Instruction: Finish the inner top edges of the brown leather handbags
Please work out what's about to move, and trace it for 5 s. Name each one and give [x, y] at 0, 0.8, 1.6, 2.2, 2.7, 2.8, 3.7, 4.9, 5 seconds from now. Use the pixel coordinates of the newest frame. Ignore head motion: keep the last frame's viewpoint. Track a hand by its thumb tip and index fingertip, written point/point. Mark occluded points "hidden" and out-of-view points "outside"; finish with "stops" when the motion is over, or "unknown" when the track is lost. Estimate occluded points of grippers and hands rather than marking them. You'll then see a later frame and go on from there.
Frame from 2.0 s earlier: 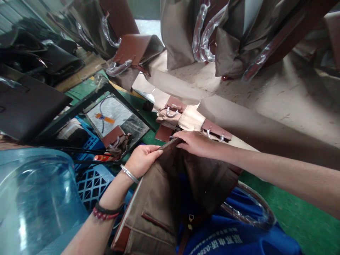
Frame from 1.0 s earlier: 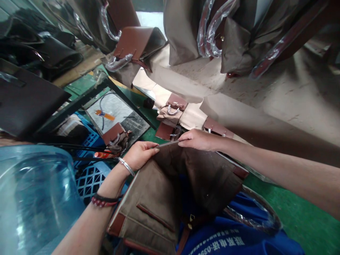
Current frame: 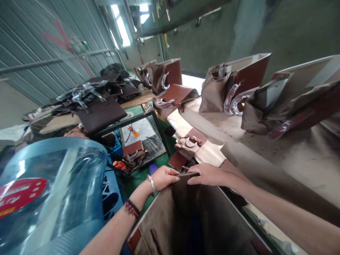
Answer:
brown leather handbag with olive-brown lining: [191, 223] [192, 213] [202, 226] [205, 242] [210, 239] [210, 238] [209, 245] [204, 238] [205, 239]
left hand: [182, 182]/[185, 182] [179, 177]/[182, 180] [189, 186]/[191, 179] [190, 186]/[191, 188] [194, 182]/[196, 177] [193, 183]/[195, 172] [191, 184]/[194, 185] [187, 182]/[185, 184] [187, 182]/[185, 182]
right hand: [189, 181]/[191, 180] [203, 160]/[198, 169] [199, 188]/[207, 191] [204, 193]/[205, 198] [209, 184]/[215, 191] [209, 183]/[215, 191] [201, 185]/[205, 185] [193, 185]/[200, 189] [192, 182]/[198, 187]

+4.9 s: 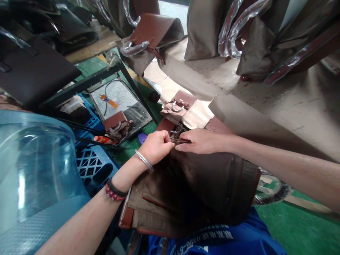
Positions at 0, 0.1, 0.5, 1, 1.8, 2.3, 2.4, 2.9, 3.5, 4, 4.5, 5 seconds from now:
brown leather handbag with olive-brown lining: [189, 190] [190, 190] [189, 192] [189, 191] [193, 188] [195, 185] [197, 188] [196, 180] [202, 179] [201, 187] [199, 183] [203, 176]
left hand: [171, 145]/[169, 147] [171, 144]/[168, 146] [172, 146]/[174, 142] [174, 145]/[176, 147] [177, 141]/[178, 145] [180, 140]/[179, 145] [180, 141]/[180, 145] [169, 144]/[171, 147] [169, 148]/[176, 140] [164, 153]/[172, 144] [160, 152]/[170, 146] [152, 157]/[165, 149]
right hand: [178, 147]/[185, 149] [177, 144]/[184, 148] [177, 144]/[183, 149] [177, 145]/[183, 150] [192, 133]/[201, 146] unknown

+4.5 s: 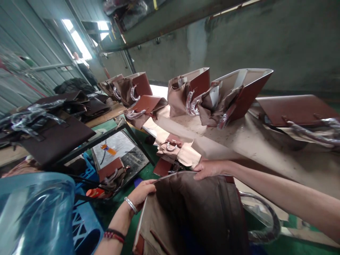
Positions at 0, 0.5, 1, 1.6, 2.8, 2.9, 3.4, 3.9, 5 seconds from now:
brown leather handbag with olive-brown lining: [194, 220] [193, 207] [191, 203] [189, 201] [189, 202] [188, 200] [193, 202] [191, 204] hidden
left hand: [157, 192]/[165, 185] [150, 196]/[160, 187] [146, 218]/[156, 197] [157, 205]/[164, 198] [154, 204]/[158, 194] [152, 202]/[159, 194] [160, 187]/[164, 188] [158, 192]/[165, 189] unknown
right hand: [198, 180]/[200, 181] [216, 168]/[220, 173] [187, 158]/[188, 157] [179, 160]/[181, 161] [187, 160]/[190, 160] [193, 159]/[191, 156] [174, 178]/[180, 179] [175, 178]/[179, 176] unknown

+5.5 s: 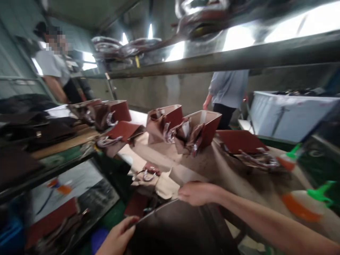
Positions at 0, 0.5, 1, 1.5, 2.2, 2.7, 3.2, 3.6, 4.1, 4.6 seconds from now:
brown leather handbag with olive-brown lining: [183, 232] [177, 250] [179, 249] [168, 254] [133, 248] [142, 236] outside outside [155, 249] [156, 237]
left hand: [136, 230]/[139, 226] [133, 236]/[141, 224] [131, 249]/[142, 225] [130, 234]/[136, 232] outside/[100, 245] unknown
right hand: [178, 203]/[182, 206] [177, 199]/[182, 205] [170, 211]/[172, 213] [153, 223]/[155, 224] [101, 219]/[105, 219] outside outside outside [113, 184]/[113, 183] outside

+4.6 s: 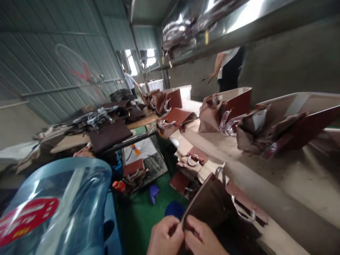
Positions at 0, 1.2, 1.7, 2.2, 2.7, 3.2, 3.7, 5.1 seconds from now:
brown leather handbag with olive-brown lining: [212, 220] [204, 239] [203, 246] outside [209, 252] [206, 246] [204, 239] [202, 231]
left hand: [180, 228]/[183, 240] [171, 226]/[177, 234] [171, 220]/[175, 222] [170, 226]/[171, 221] [168, 221]/[168, 228] [168, 217]/[166, 226] [167, 214]/[168, 210] [171, 222]/[172, 214]
right hand: [184, 231]/[179, 234] [181, 231]/[180, 248] [182, 209]/[175, 201] [175, 209]/[178, 204] [172, 206]/[177, 204] [172, 204]/[176, 204] [172, 202]/[175, 203] [172, 217]/[175, 214]

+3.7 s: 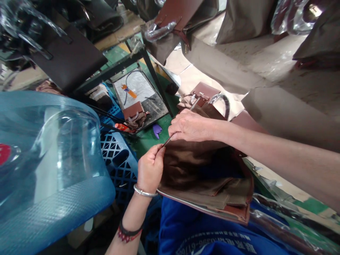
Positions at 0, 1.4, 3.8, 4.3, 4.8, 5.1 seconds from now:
brown leather handbag with olive-brown lining: [206, 169] [205, 163] [216, 176] [205, 183] [225, 208] [242, 207]
left hand: [164, 148]/[167, 145] [169, 156]/[171, 148] [177, 167]/[177, 148] [174, 185]/[179, 163] unknown
right hand: [170, 138]/[175, 138] [170, 152]/[174, 148] unknown

